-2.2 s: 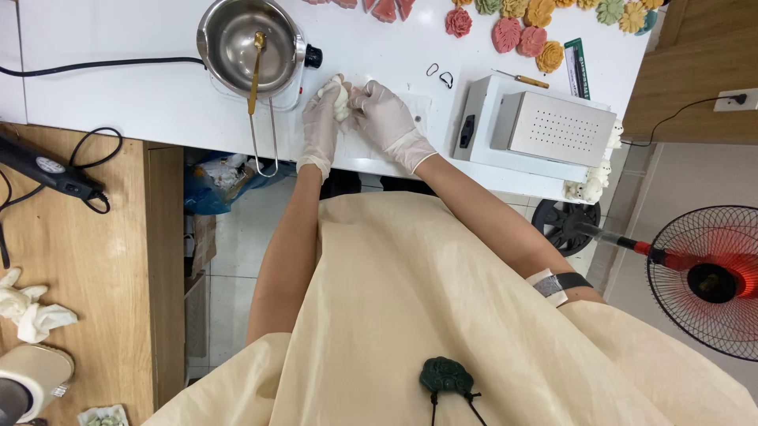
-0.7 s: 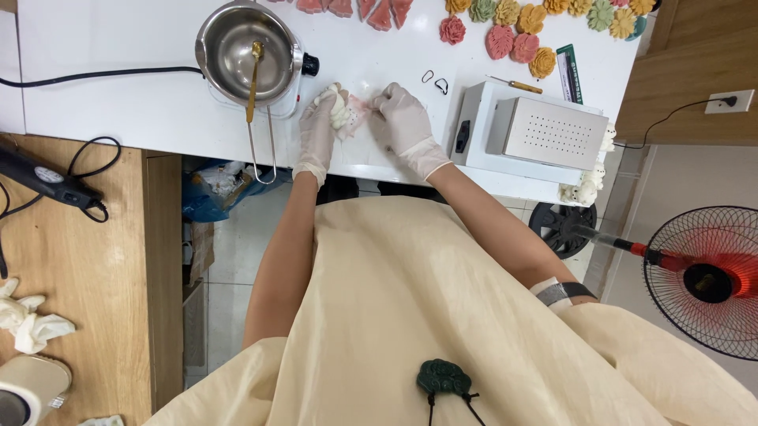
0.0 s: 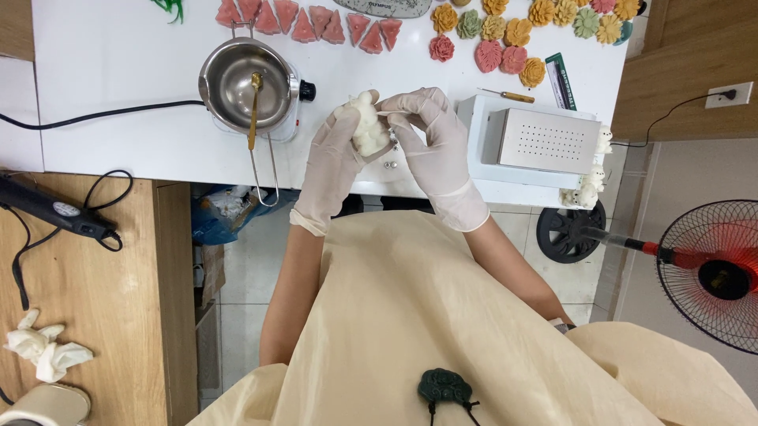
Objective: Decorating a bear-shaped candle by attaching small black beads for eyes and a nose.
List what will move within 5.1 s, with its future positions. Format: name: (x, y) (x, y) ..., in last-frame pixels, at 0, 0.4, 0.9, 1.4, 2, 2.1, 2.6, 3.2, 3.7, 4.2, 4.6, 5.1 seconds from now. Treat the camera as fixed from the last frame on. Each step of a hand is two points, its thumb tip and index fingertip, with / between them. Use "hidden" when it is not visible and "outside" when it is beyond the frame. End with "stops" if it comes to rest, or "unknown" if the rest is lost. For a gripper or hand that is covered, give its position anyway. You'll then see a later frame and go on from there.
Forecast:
small thin applicator stick: (388, 112) (391, 118) (392, 122) (393, 122) stops
left hand: (348, 112)/(373, 97) (367, 107)/(378, 87) (370, 108)/(379, 88) (369, 109)/(381, 90) (366, 108)/(382, 90) (366, 108)/(382, 89) (364, 106)/(384, 89) stops
right hand: (393, 123)/(385, 109) (403, 121)/(395, 109) (406, 124)/(396, 113) (408, 126)/(399, 115) (406, 125)/(399, 113) (407, 126)/(398, 113) (409, 126)/(402, 114) (411, 126)/(403, 113) (408, 125)/(399, 112) (411, 125)/(403, 113) stops

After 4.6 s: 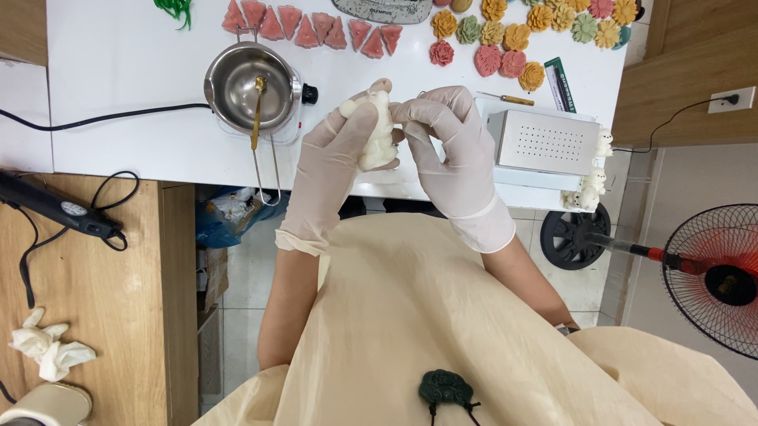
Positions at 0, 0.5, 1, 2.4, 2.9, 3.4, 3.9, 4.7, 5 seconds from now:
plain white bear candle: (377, 131) (378, 132) (372, 135) (324, 158) (322, 155) (330, 124) (344, 91) (342, 98) (341, 100)
small thin applicator stick: (397, 122) (397, 120) (394, 134) hidden (356, 133) (376, 127) (391, 103) (380, 108) (378, 110)
left hand: (367, 108)/(385, 88) (367, 109)/(386, 89) (361, 112)/(379, 93) (309, 142)/(319, 140) (309, 138)/(320, 137) (301, 117)/(324, 86) (295, 87)/(324, 45) (292, 96)/(319, 47) (291, 95)/(320, 53)
right hand: (412, 125)/(403, 112) (412, 122)/(402, 109) (405, 134)/(400, 125) (356, 138)/(358, 131) (355, 138)/(361, 133) (379, 137)/(381, 126) (382, 112)/(388, 95) (373, 113)/(375, 99) (372, 115)/(374, 102)

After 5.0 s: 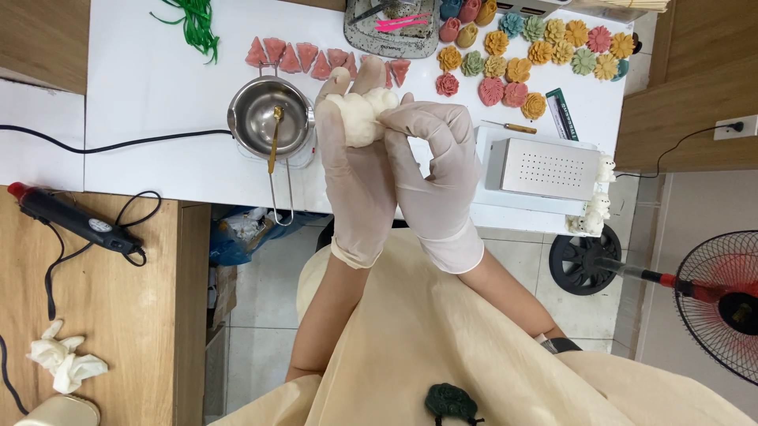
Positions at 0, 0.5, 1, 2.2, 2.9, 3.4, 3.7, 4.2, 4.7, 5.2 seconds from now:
plain white bear candle: (361, 117) (364, 118) (365, 117) (367, 118) (372, 125) (371, 129) (367, 129) (332, 194) (336, 196) (339, 197)
small thin applicator stick: (396, 125) (397, 125) (398, 126) (390, 121) (393, 129) (389, 135) (388, 134) (413, 120) (352, 154) (359, 158)
left hand: (317, 112)/(343, 75) (323, 115)/(343, 72) (321, 115)/(344, 72) (328, 115)/(351, 78) (334, 120)/(363, 87) (336, 120)/(365, 89) (326, 119)/(361, 89) (313, 172)/(333, 166) (317, 184)/(327, 173) (323, 181)/(328, 174)
right hand: (390, 131)/(392, 119) (393, 132)/(395, 120) (393, 131)/(395, 120) (398, 130)/(400, 117) (404, 137)/(399, 119) (402, 145)/(399, 126) (400, 142)/(398, 127) (412, 126)/(411, 116) (350, 160)/(343, 153) (357, 166)/(340, 147)

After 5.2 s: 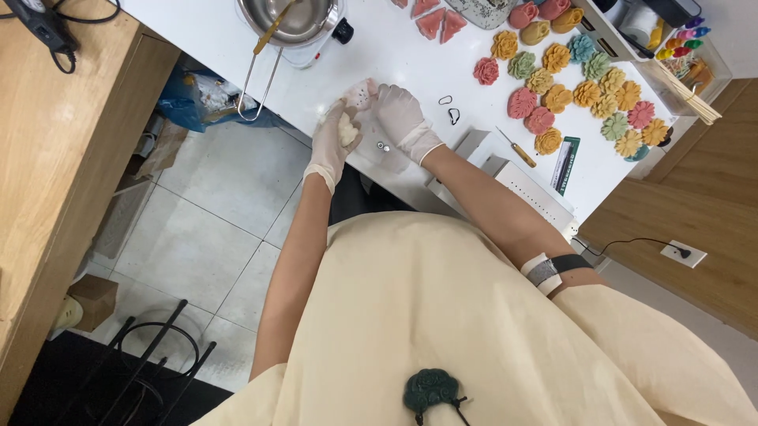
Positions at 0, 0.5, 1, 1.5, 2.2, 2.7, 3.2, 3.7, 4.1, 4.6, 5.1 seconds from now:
plain white bear candle: (347, 129) (348, 128) (336, 118) (362, 119) (404, 134) (342, 2) outside outside outside outside outside
small thin applicator stick: (388, 100) (393, 107) (398, 115) hidden hidden hidden hidden hidden hidden hidden hidden
steel melting pot with wire handle: (290, 7) (290, 7) (290, 7) (290, 7) (290, 7) (290, 7) (290, 7) (290, 7) outside outside outside
gold spoon with wooden handle: (274, 27) (274, 27) (274, 27) (274, 27) (274, 27) (274, 27) (274, 27) (274, 27) (274, 27) (274, 27) outside
left hand: (340, 103)/(346, 99) (341, 104)/(347, 101) (308, 84)/(348, 92) (310, 72)/(385, 89) (366, 74)/(427, 117) outside/(308, 20) outside outside/(261, 15) outside/(264, 7) outside outside
right hand: (380, 108)/(374, 78) (390, 112)/(389, 105) (393, 121)/(391, 116) (395, 133)/(403, 60) (412, 173)/(405, 85) outside outside outside outside outside outside

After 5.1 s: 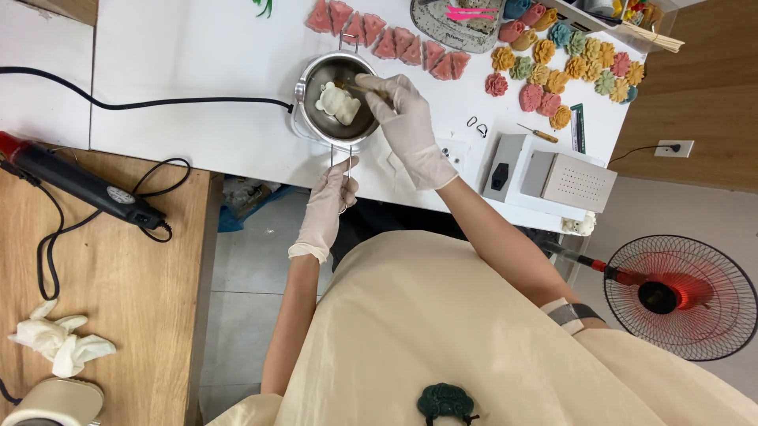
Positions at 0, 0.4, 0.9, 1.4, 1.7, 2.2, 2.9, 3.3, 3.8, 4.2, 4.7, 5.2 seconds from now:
white bear candle with black bead face: (577, 227) (577, 227) (577, 227) (577, 227) (577, 227) (577, 227) (577, 227) (577, 227) (577, 227) (575, 218) (568, 235) (634, 208)
steel melting pot with wire handle: (340, 98) (339, 95) (331, 94) (332, 95) (329, 95) (332, 97) (378, 82) stops
gold spoon with wooden handle: (361, 90) (383, 98) (374, 98) (367, 112) (370, 94) (380, 106) (404, 135) stops
left hand: (338, 166)/(357, 161) (337, 165)/(352, 155) (340, 165)/(357, 159) (342, 165)/(358, 156) (342, 166)/(357, 157) (344, 167)/(360, 160) (372, 192)/(345, 173) outside unknown
right hand: (371, 99)/(364, 80) (396, 101)/(392, 98) (395, 103)/(386, 94) (386, 145)/(376, 120) (391, 119)/(383, 100) (394, 123)/(384, 107) (423, 120)/(432, 90) (636, 158)/(643, 121) (606, 172)/(613, 137) (584, 236)/(596, 210) (586, 243)/(596, 230) (692, 245)/(677, 198)

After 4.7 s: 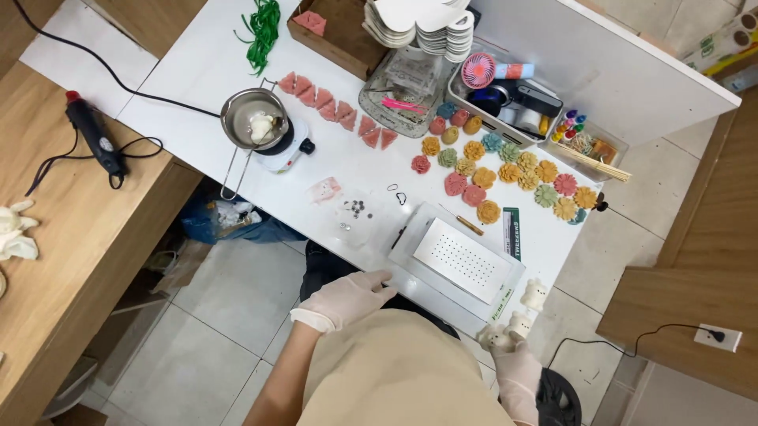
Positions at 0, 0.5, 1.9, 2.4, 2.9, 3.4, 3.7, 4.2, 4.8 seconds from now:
white bear candle with black bead face: (494, 338) (414, 243) (245, 115) (241, 117) (237, 112) (244, 121) (250, 125) (246, 124) (244, 118)
left hand: (393, 292)/(386, 276) (317, 194)/(344, 176) (221, 100)/(234, 94) (189, 83)/(224, 87) (198, 86)/(221, 84) (223, 96)/(230, 95) (229, 101)/(233, 101) (226, 100)/(233, 100) (224, 97)/(230, 92)
right hand: (495, 342)/(516, 334) (404, 258)/(404, 217) (253, 134)/(257, 133) (256, 138)/(258, 128) (224, 126)/(237, 109) (230, 131)/(239, 89) (249, 103)/(243, 106) (244, 117)/(241, 106) (224, 130)/(241, 102)

